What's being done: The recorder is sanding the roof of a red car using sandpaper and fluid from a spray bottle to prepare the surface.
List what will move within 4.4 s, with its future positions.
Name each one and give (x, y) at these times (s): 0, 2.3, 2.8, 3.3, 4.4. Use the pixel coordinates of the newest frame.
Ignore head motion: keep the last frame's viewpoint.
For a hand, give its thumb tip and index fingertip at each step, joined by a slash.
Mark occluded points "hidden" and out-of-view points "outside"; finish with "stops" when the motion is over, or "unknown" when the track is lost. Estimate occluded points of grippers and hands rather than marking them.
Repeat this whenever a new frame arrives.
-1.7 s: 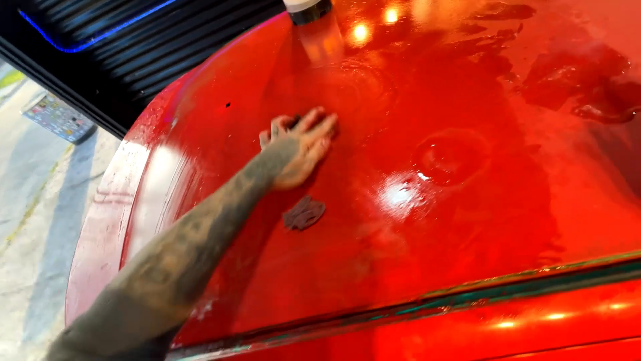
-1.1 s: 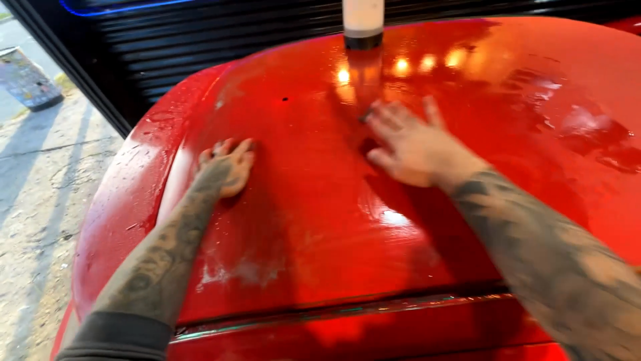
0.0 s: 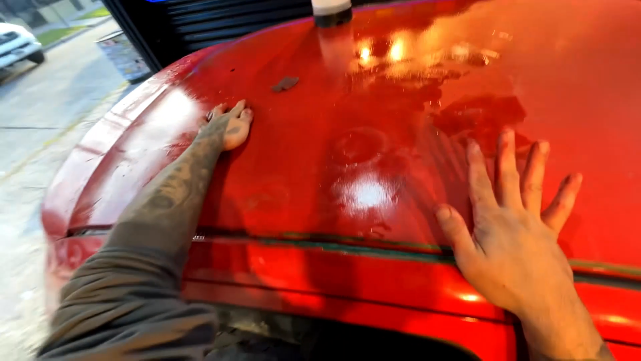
dark wet sandpaper sheet: (228, 112) (179, 113) (257, 116) (292, 149) (343, 191)
left hand: (246, 116)/(237, 104) (199, 125)/(208, 111) (253, 153)/(271, 130) (291, 160)/(310, 136) (331, 208)/(357, 182)

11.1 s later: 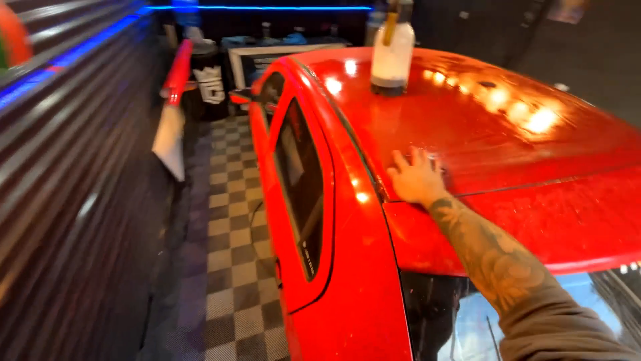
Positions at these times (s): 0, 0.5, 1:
dark wet sandpaper sheet: (431, 163) (389, 135) hidden
right hand: (394, 165)/(401, 145) (381, 144)/(385, 131) (423, 139)/(439, 128)

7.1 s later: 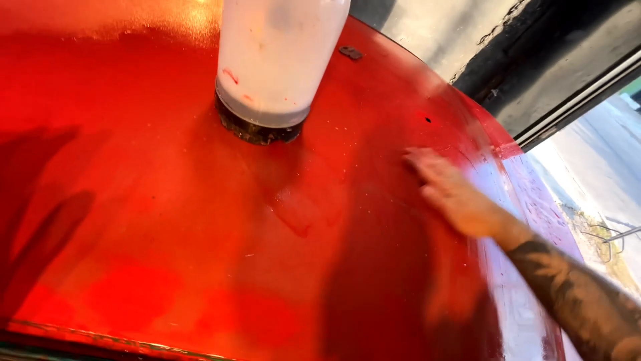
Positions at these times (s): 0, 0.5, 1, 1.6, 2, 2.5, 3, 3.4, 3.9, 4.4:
dark wet sandpaper sheet: (414, 163) hidden hidden hidden hidden hidden hidden hidden (17, 190) outside
right hand: (416, 172)/(405, 140) (434, 188)/(423, 158) (410, 206)/(403, 170) (383, 214)/(385, 179) (372, 238)/(373, 197) (252, 100)/(254, 75) (218, 123)/(222, 90) (393, 198)/(411, 178) (70, 225)/(94, 180) outside/(7, 215)

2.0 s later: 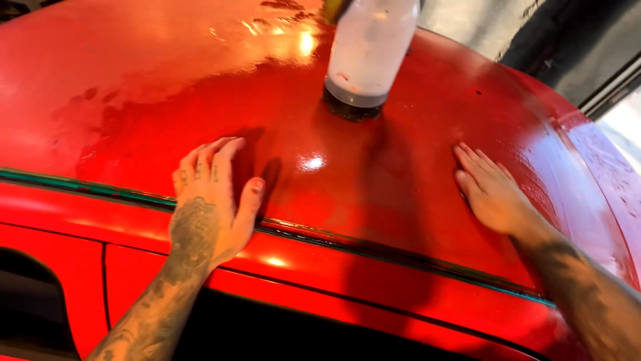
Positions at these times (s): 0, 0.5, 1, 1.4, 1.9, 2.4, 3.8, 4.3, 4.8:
dark wet sandpaper sheet: hidden hidden hidden hidden (258, 143) (194, 142) (361, 121) (393, 97) (359, 88)
left hand: (254, 182)/(231, 138) (255, 176)/(226, 130) (241, 172)/(217, 131) (194, 160)/(167, 109) (190, 163)/(167, 109) (158, 153)/(140, 104) (116, 155)/(65, 91) unknown
right hand: (453, 178)/(449, 148) (342, 91)/(339, 74) (326, 108)/(323, 86) (464, 150)/(476, 135) (270, 169)/(276, 144) (227, 194)/(234, 168) (363, 163)/(367, 137) (403, 109)/(404, 93) (366, 108)/(366, 87)

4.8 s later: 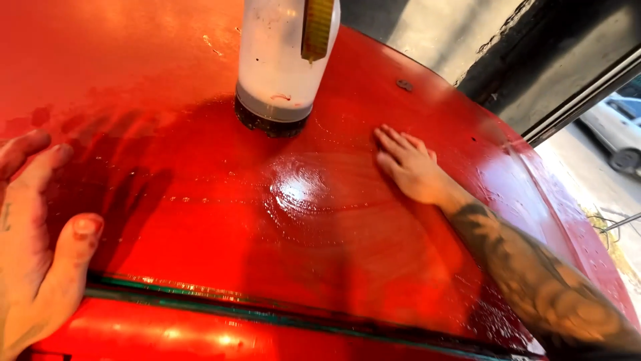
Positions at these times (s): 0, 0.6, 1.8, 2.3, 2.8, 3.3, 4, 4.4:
dark wet sandpaper sheet: (386, 139) (432, 185) (435, 174) (411, 166) (391, 127) (398, 133) (419, 125) (432, 139)
left hand: (93, 214)/(52, 147) (153, 240)/(128, 176) (426, 199)/(422, 187) (406, 173)/(415, 148) (400, 135)/(397, 116) (406, 147)/(397, 122) (415, 144)/(413, 131) (413, 150)/(418, 142)
right hand: (386, 158)/(384, 132) (632, 281)/(534, 243) (584, 309)/(593, 289) (559, 289)/(571, 257) (561, 289)/(581, 257) unknown

